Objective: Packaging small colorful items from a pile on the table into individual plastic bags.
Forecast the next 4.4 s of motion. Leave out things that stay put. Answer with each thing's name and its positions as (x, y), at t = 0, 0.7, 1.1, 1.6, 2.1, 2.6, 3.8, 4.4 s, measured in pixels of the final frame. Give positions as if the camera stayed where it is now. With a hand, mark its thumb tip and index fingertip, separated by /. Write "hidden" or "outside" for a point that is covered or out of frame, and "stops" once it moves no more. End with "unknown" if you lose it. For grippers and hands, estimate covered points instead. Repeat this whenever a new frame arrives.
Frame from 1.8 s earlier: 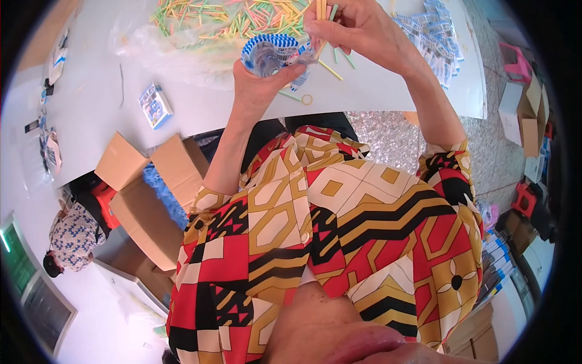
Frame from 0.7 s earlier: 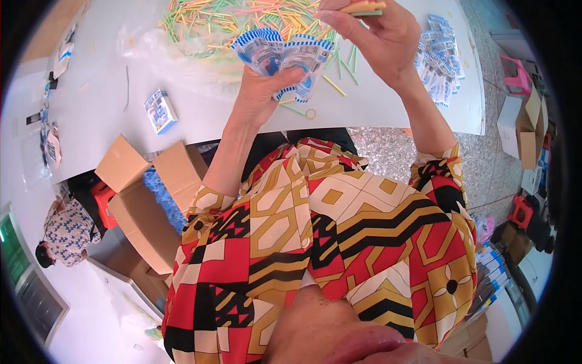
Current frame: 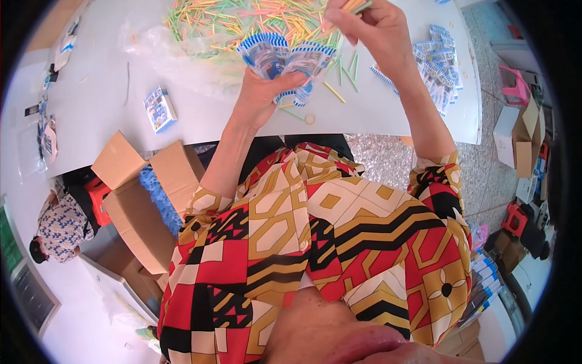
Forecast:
stack of blue-and-white plastic bags: (265, 55) (240, 58) (238, 58) (259, 61) (243, 63) (245, 67) (251, 66) (254, 62)
clear bag with blue striped edges: (308, 64) (283, 60) (278, 52) (284, 54) (289, 48) (285, 57) (291, 60) (292, 67)
bunch of colorful sticks: (355, 7) (304, 9) (303, 27) (298, 41) (341, 7) (308, 22) (305, 20) hidden
left hand: (302, 78)/(294, 51) (280, 71)/(265, 53) (276, 64)/(262, 53) (286, 66)/(282, 59) (279, 65)/(270, 51) (283, 70)/(269, 49) (287, 70)/(277, 50) (294, 73)/(279, 52)
right hand: (328, 14)/(333, 17) (298, 16)/(306, 15) (293, 36)/(301, 33) (293, 53)/(293, 39) (316, 30)/(316, 26) (302, 21)/(307, 25) (291, 33)/(300, 32) (296, 49)/(273, 25)

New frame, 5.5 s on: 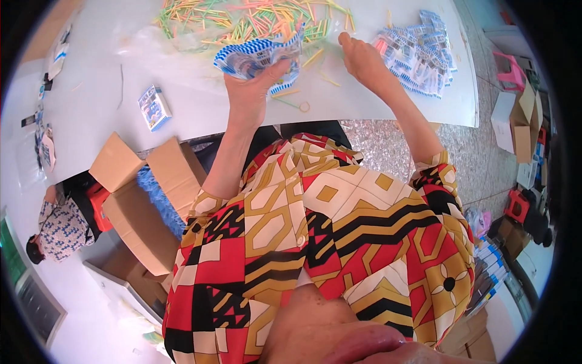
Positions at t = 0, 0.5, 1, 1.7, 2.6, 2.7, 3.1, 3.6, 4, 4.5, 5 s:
stack of blue-and-white plastic bags: (249, 58) (256, 61) (263, 63) (254, 63) (243, 62) (240, 64) (257, 62) (268, 58) (270, 64) (251, 59) (243, 60)
clear bag with blue striped edges: (289, 56) (292, 61) (297, 66) (281, 75) (345, 41) (368, 43) (376, 55) (379, 51) stops
few green sticks: hidden (363, 9) (317, 20) (301, 35) hidden hidden hidden hidden hidden hidden hidden
left hand: (284, 65)/(268, 44) (292, 69)/(280, 49) (297, 72)/(287, 53) (288, 73)/(278, 53) (272, 68)/(266, 55) (272, 69)/(268, 57) (284, 69)/(281, 60) (290, 66)/(288, 56) (295, 74)/(289, 60) (278, 75)/(271, 55) (275, 71)/(265, 57)
right hand: (349, 53)/(344, 42) (367, 13)/(357, 7) (317, 35)/(312, 27) (304, 45)/(299, 33) (366, 39)/(358, 29) (383, 50)/(379, 39) (390, 62)/(386, 57) (398, 45)/(403, 36) (299, 67)/(302, 58) (291, 56)/(288, 47) (285, 57)/(274, 38)

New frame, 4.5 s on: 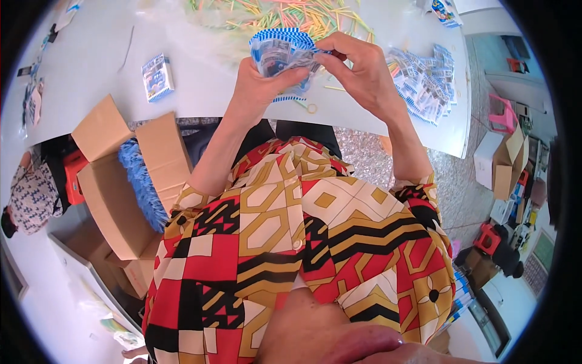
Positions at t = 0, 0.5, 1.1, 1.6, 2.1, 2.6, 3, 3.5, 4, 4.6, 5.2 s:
stack of blue-and-white plastic bags: (280, 52) (272, 50) (259, 52) (256, 57) (256, 63) (257, 53) (261, 41) (289, 27) (289, 27) (294, 27) (288, 26)
clear bag with blue striped edges: (307, 62) (305, 56) (291, 60) (291, 64) (290, 71) (292, 63) (298, 51) (323, 46) (324, 46) (333, 41) (321, 47)
bunch of yellow and pink sticks: hidden hidden hidden hidden hidden outside outside (350, 12) (346, 16) (336, 23) (332, 24)
left hand: (302, 74)/(299, 54) (301, 69)/(293, 53) (295, 71)/(284, 54) (295, 73)/(282, 56) (294, 77)/(282, 58) (296, 70)/(283, 52) (301, 60)/(290, 43) (319, 55)/(312, 36) (321, 55)/(314, 34) (327, 52)/(321, 33) (322, 52)/(316, 33)
right hand: (320, 59)/(319, 50) (319, 58)/(316, 38) (333, 10)/(332, 6) outside outside outside outside (340, 25)/(344, 23) (338, 24)/(339, 17) (351, 19)/(336, 3) (345, 18)/(328, 13)

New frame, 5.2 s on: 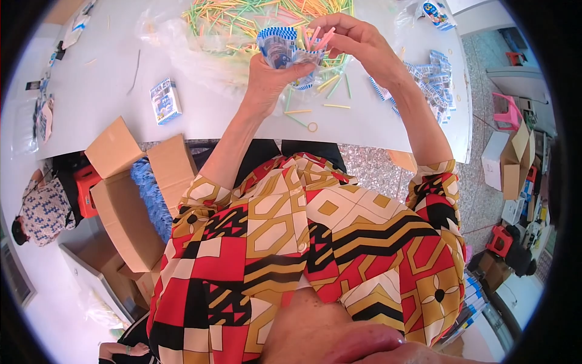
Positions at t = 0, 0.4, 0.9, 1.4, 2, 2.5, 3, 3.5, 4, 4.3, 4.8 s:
stack of blue-and-white plastic bags: (277, 46) (274, 50) (253, 55) (262, 54) (268, 56) (263, 59) (280, 61) (281, 65) (271, 67) (261, 68) (265, 75)
clear bag with blue striped edges: (308, 64) (306, 57) (287, 70) (291, 70) (301, 70) (400, 74) (386, 85) stops
clear bag with blue striped edges: hidden hidden hidden hidden hidden hidden hidden hidden (298, 70) (286, 79) (290, 95)
bunch of yellow and pink sticks: (316, 40) (308, 42) (293, 45) (298, 46) (300, 48) hidden hidden hidden hidden hidden hidden
left hand: (311, 68)/(304, 51) (306, 70)/(301, 53) (289, 72)/(282, 56) (296, 72)/(289, 55) (303, 76)/(298, 58) (290, 76)/(283, 64) (300, 73)/(300, 63) (306, 80)/(302, 66) (295, 88)/(290, 71) (289, 87)/(283, 67) (288, 100)/(285, 79)
right hand: (328, 33)/(312, 30) (327, 29)/(317, 25) (313, 49)/(307, 47) (316, 28)/(314, 24) (322, 59)/(315, 52) (408, 71)/(408, 66) (396, 78)/(405, 72) (305, 71)/(311, 67) (306, 70)/(305, 58) (310, 72)/(305, 53) (311, 95)/(303, 90)

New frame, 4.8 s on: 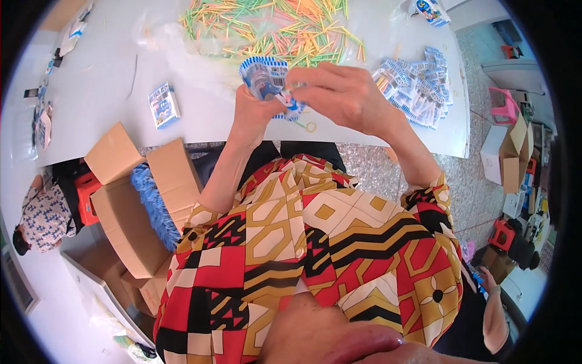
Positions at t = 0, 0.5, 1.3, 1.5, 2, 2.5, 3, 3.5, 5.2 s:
stack of blue-and-white plastic bags: (264, 78) (263, 83) (268, 87) (273, 98) (262, 97) (256, 88) (234, 101) (237, 100) (300, 54)
clear bag with blue striped edges: (290, 98) (295, 96) (297, 94) (292, 103) (280, 98) (281, 90) (270, 96) (274, 96) (325, 57)
left hand: (288, 103)/(284, 82) (298, 105)/(287, 83) (296, 109)/(290, 92) (298, 122)/(292, 99) (288, 104)/(284, 91) (288, 102)/(279, 83) (277, 112)/(261, 89) (281, 113)/(264, 90) (318, 70)/(313, 58)
right hand: (312, 98)/(303, 93) (315, 93)/(312, 88) (310, 105)/(308, 96) (307, 105)/(308, 99) (296, 101)/(292, 97) (290, 75)/(279, 66) (284, 43)/(269, 39) (284, 38)/(283, 32) (349, 40)/(342, 37)

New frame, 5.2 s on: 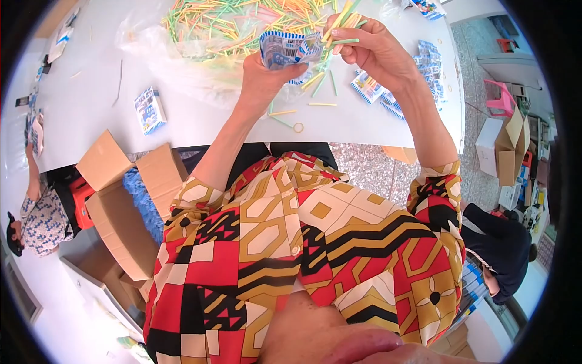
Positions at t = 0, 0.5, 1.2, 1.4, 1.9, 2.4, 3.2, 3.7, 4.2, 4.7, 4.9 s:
stack of blue-and-white plastic bags: (286, 50) (289, 54) (287, 53) (284, 51) (286, 53) (287, 52) (276, 52) (274, 52) (250, 83) (223, 100) (213, 104)
clear bag with blue striped edges: (312, 53) (314, 56) (317, 58) (316, 60) (317, 59) (315, 57) (309, 57) (309, 59) (339, 82) (361, 78) (353, 70)
bunch of yellow and green sticks: (341, 24) (339, 25) (338, 25) (342, 28) (340, 32) (314, 37) (308, 39) (313, 38) hidden hidden hidden
left hand: (304, 66)/(299, 54) (307, 70)/(303, 59) (307, 71)/(303, 59) (309, 71)/(304, 57) (310, 74)/(306, 58) (311, 72)/(305, 53) (304, 74)/(298, 53) (306, 76)/(301, 52) (259, 54)/(260, 45) (236, 63)/(232, 55) (223, 65)/(218, 56)
right hand: (335, 34)/(328, 32) (331, 35)/(326, 32) (325, 36)/(325, 33) (333, 50)/(333, 41) (336, 51)/(332, 42) (326, 32)/(317, 23) (325, 36)/(313, 30) (333, 52)/(325, 44) (401, 38)/(396, 31) (374, 58)/(375, 53) (368, 57)/(369, 49)

